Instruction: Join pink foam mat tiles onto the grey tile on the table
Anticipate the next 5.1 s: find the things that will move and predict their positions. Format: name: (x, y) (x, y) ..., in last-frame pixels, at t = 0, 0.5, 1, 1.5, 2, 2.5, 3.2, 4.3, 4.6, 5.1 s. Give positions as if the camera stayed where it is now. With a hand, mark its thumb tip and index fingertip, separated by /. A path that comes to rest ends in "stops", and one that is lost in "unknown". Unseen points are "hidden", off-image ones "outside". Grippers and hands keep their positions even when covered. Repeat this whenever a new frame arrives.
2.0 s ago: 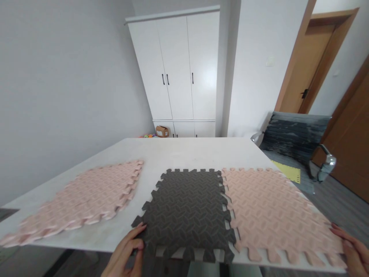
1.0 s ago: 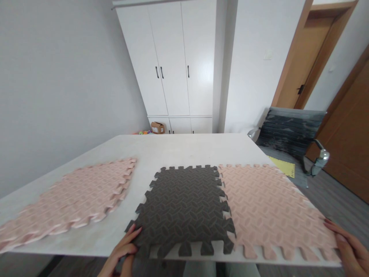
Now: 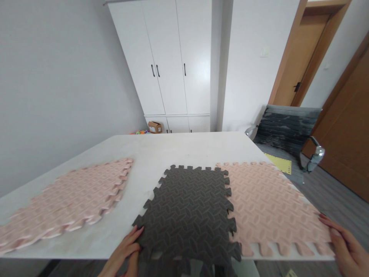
pink foam mat tile: (79, 195) (79, 195) (79, 195) (79, 195) (79, 195) (79, 195) (79, 195) (79, 195) (79, 195) (71, 198)
right hand: (331, 233)/(323, 223) (331, 233)/(322, 223) (332, 233)/(323, 223) (332, 233)/(323, 222) (331, 233)/(323, 223) (291, 219)/(281, 204) (231, 210)/(219, 198) (217, 177)/(213, 169) stops

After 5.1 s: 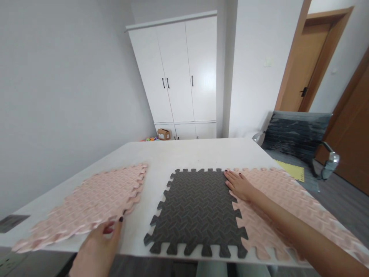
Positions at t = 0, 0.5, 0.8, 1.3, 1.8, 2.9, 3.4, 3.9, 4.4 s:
pink foam mat tile: (99, 198) (96, 193) (150, 154) (248, 152) (247, 155) (244, 154) stops
left hand: (123, 220)/(118, 224) (109, 206)/(102, 210) (134, 172)/(133, 170) (228, 164)/(226, 162) (233, 169)/(230, 164) (234, 167)/(229, 163) (237, 171)/(238, 164) (243, 175)/(240, 170) (253, 178)/(249, 171)
right hand: (227, 183)/(223, 174) (227, 179)/(224, 173) (242, 159)/(231, 161) (273, 154)/(273, 155) (279, 165)/(280, 167) (277, 165)/(278, 168) (276, 165)/(278, 168) (270, 167)/(268, 162) (260, 167)/(266, 166)

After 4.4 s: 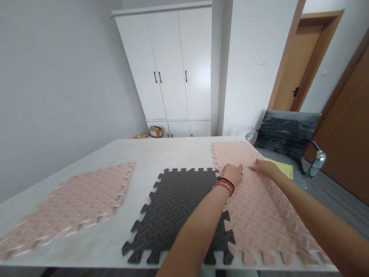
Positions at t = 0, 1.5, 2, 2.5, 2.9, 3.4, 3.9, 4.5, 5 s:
pink foam mat tile: (79, 200) hidden (149, 132) (190, 153) (189, 155) (190, 155) (190, 155) (189, 150) (191, 155)

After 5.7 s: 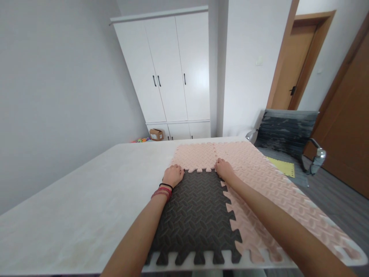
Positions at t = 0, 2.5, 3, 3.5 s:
left hand: (184, 173)/(181, 169) (197, 169)/(190, 169) unknown
right hand: (216, 165)/(216, 166) (215, 159)/(215, 156) (212, 157)/(212, 153) (209, 153)/(211, 151)

